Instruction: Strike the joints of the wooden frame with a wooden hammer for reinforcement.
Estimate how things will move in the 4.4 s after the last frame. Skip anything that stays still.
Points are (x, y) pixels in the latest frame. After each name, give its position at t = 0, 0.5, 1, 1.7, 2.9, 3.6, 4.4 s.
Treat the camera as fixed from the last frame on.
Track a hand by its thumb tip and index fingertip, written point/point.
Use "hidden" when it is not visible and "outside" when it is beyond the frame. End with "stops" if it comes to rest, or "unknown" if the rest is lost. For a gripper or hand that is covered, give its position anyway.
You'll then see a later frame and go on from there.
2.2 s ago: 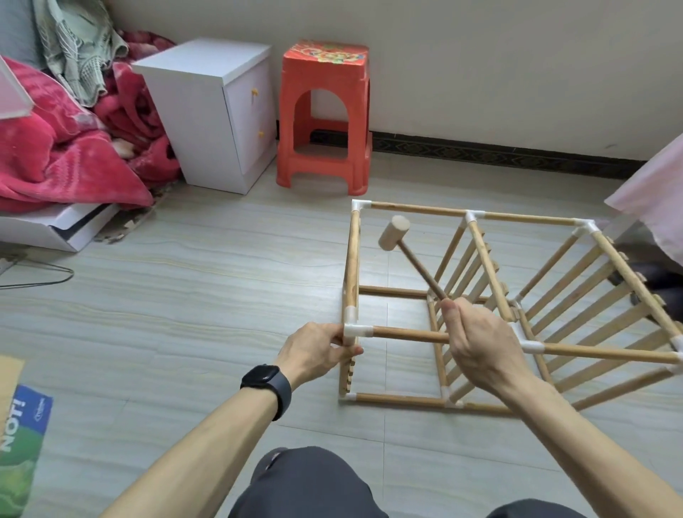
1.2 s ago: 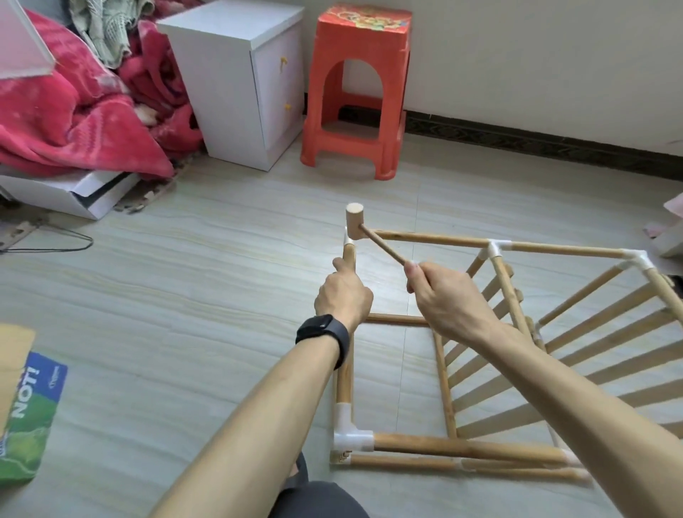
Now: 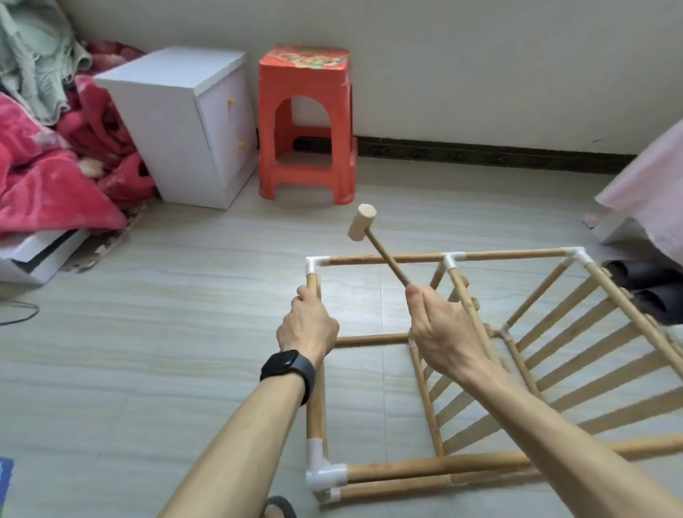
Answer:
wooden slatted rack: (475, 368) (470, 367) (482, 359) (478, 308) (484, 258) (497, 251) (456, 262)
wooden mallet (handle): (387, 258) outside outside outside (562, 457) (551, 477) outside
cylindrical wooden mallet head: (362, 222) outside outside outside (541, 437) (535, 482) outside
left hand: (315, 311)/(308, 298) (516, 321)/(474, 298) (481, 319)/(455, 271) (413, 247)/(359, 200) (605, 238)/(607, 202) (597, 220)/(608, 195) (540, 242)/(589, 178)
right hand: (410, 284)/(415, 317) outside outside outside (573, 466)/(576, 473) (559, 458)/(557, 468) outside

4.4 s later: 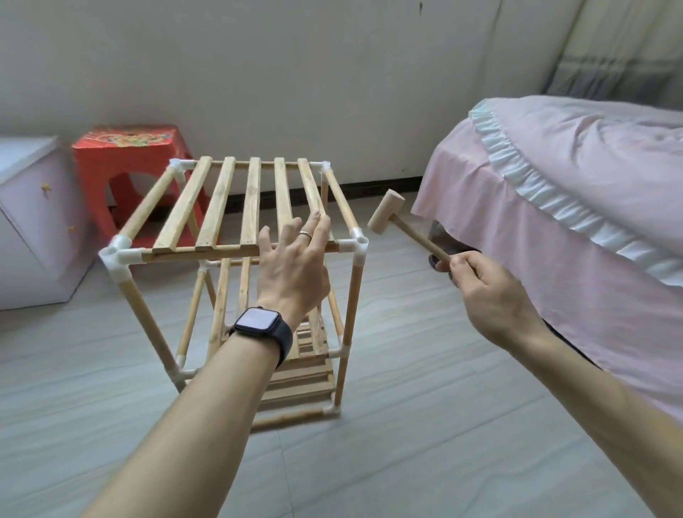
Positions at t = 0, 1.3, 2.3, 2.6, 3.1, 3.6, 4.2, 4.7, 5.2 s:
wooden slatted rack: (256, 288) (248, 288) (228, 308) (226, 312) (228, 314) (237, 303) (268, 318) (290, 339) (287, 317)
wooden mallet (handle): (418, 237) (397, 250) (132, 202) (132, 217) (139, 270) (179, 236) (305, 197) (380, 207) (359, 193)
cylindrical wooden mallet head: (386, 211) (362, 223) (46, 159) (54, 182) (69, 256) (118, 209) (279, 156) (351, 168) (331, 165)
left hand: (311, 257)/(323, 208) (306, 263)/(325, 211) (130, 285)/(151, 299) (132, 294)/(148, 303) (131, 292)/(148, 301) (130, 291)/(150, 301) (262, 324)/(262, 325) (266, 253)/(266, 262) (181, 255)/(162, 254)
right hand: (456, 255)/(440, 270) (424, 271)/(433, 284) (176, 233)/(175, 250) (178, 244)/(183, 264) (187, 279)/(195, 300) (217, 254)/(222, 282) (326, 227)/(318, 246) (409, 242)/(402, 263) (389, 218)/(391, 231)

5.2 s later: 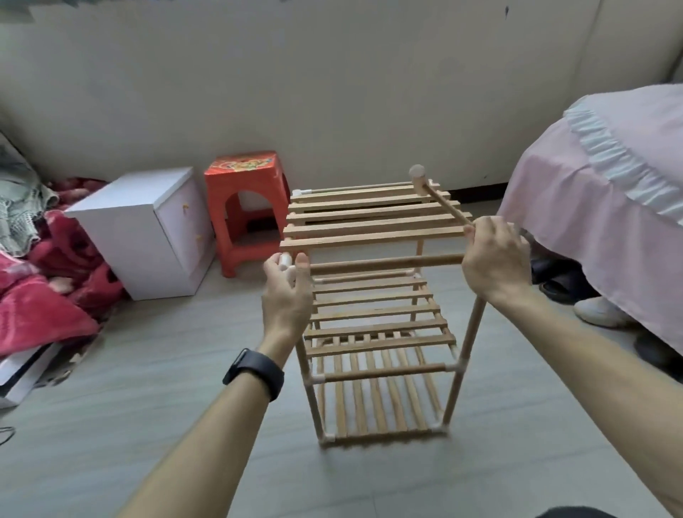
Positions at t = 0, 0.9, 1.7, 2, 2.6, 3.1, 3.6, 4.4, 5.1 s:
wooden slatted rack: (379, 310) (379, 307) (381, 303) (361, 302) (303, 326) (303, 325) (339, 303) stops
wooden mallet (handle): (445, 203) (339, 263) (374, 232) (371, 216) (411, 210) (311, 222) (332, 228) (304, 277) (331, 235)
cylindrical wooden mallet head: (419, 179) (306, 245) (360, 202) (360, 185) (393, 174) (286, 190) (305, 195) (277, 256) (305, 202)
left hand: (301, 254)/(283, 254) (315, 287)/(315, 296) (317, 288)/(316, 295) (326, 292)/(328, 297) (401, 291)/(404, 298) (220, 302)/(186, 289) (288, 279)/(277, 265) (285, 293)/(287, 303) (275, 289)/(277, 299)
right hand: (474, 225)/(476, 237) (373, 278)/(379, 300) (386, 250)/(383, 272) (379, 232)/(376, 252) (430, 240)/(420, 260) (338, 250)/(347, 268) (366, 255)/(366, 278) (333, 293)/(346, 312) (360, 267)/(365, 290)

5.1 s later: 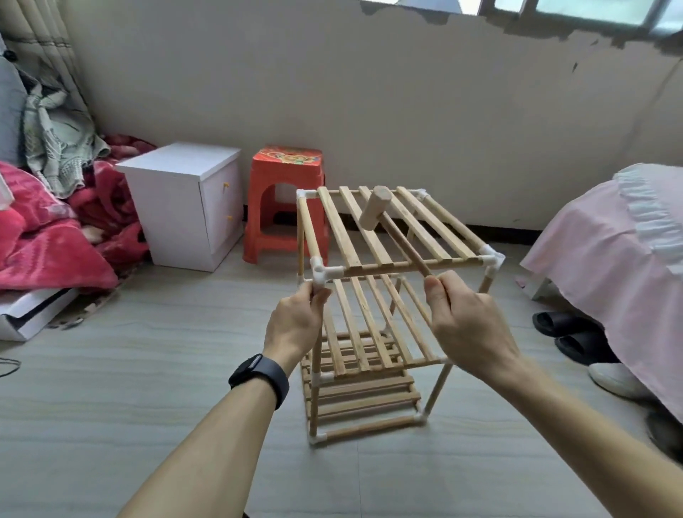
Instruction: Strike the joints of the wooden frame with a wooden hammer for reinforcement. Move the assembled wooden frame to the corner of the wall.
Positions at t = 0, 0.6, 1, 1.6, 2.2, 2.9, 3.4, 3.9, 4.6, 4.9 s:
wooden slatted rack: (374, 310) (374, 309) (369, 301) (351, 284) stops
wooden mallet (handle): (403, 244) (544, 277) (515, 321) (446, 342) (416, 317) (456, 336) (501, 378) (510, 387) (489, 415) (476, 444)
cylindrical wooden mallet head: (375, 207) (470, 231) (470, 231) (470, 231) (441, 263) (410, 298) (466, 353) (487, 356) (474, 411) (468, 445)
left hand: (326, 283)/(322, 294) (409, 301)/(426, 247) (388, 307)/(417, 251) (374, 337)/(385, 310) (373, 284)/(379, 266) (380, 297)/(389, 302) (447, 340)/(456, 341) (470, 343)/(479, 342) (419, 349)/(404, 327) (412, 364)/(401, 332)
right hand: (426, 281)/(426, 304) (549, 303)/(551, 330) (519, 342)/(517, 367) (449, 366)/(449, 385) (413, 336)/(415, 346) (462, 365)/(455, 372) (519, 404)/(508, 415) (520, 407)/(508, 427) (494, 413)/(487, 426) (474, 447)/(478, 451)

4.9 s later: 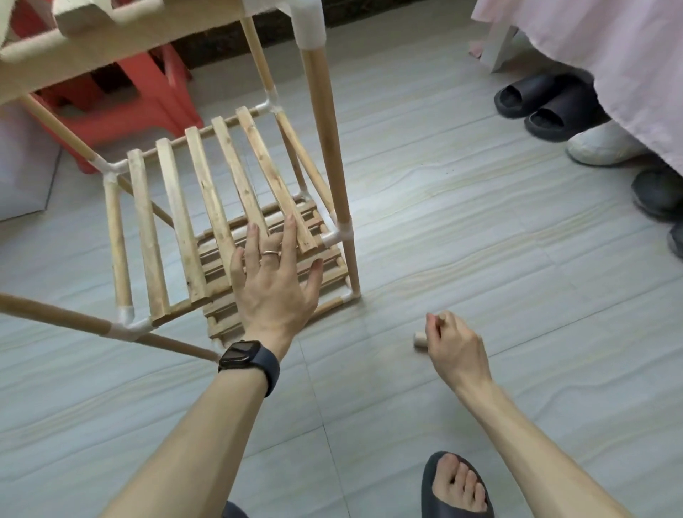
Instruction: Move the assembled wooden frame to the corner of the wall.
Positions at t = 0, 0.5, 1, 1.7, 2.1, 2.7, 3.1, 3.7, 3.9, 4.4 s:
wooden slatted rack: (208, 203) (208, 203) (208, 203) (208, 203) (199, 186) (199, 172) (182, 118) (241, 267) (249, 249) (251, 257)
wooden mallet (handle): (432, 331) (449, 281) (453, 297) (460, 332) stops
cylindrical wooden mallet head: (420, 341) (444, 267) (444, 271) (445, 284) stops
left hand: (319, 262)/(288, 218) (307, 262)/(284, 218) (306, 266)/(284, 218) (201, 263)/(222, 216) outside outside outside outside (7, 295)/(39, 307) (71, 296)/(85, 303)
right hand: (434, 323)/(439, 329) (445, 280)/(443, 279) (455, 342)/(461, 308) (352, 200)/(372, 187) outside outside/(291, 19) (350, 112)/(339, 135) (384, 91)/(343, 188) (359, 205)/(350, 225) (346, 228)/(355, 249)

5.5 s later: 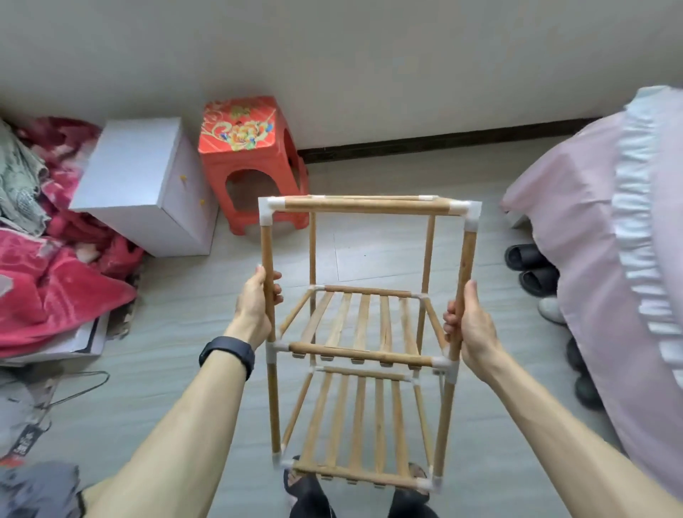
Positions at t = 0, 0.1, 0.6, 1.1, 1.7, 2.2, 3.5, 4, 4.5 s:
wooden slatted rack: (363, 336) (384, 334) outside outside hidden hidden hidden hidden hidden
left hand: (259, 264)/(280, 278) (254, 224)/(291, 253) (526, 295)/(505, 347) outside unknown
right hand: (469, 276)/(450, 311) (533, 262)/(495, 307) outside unknown

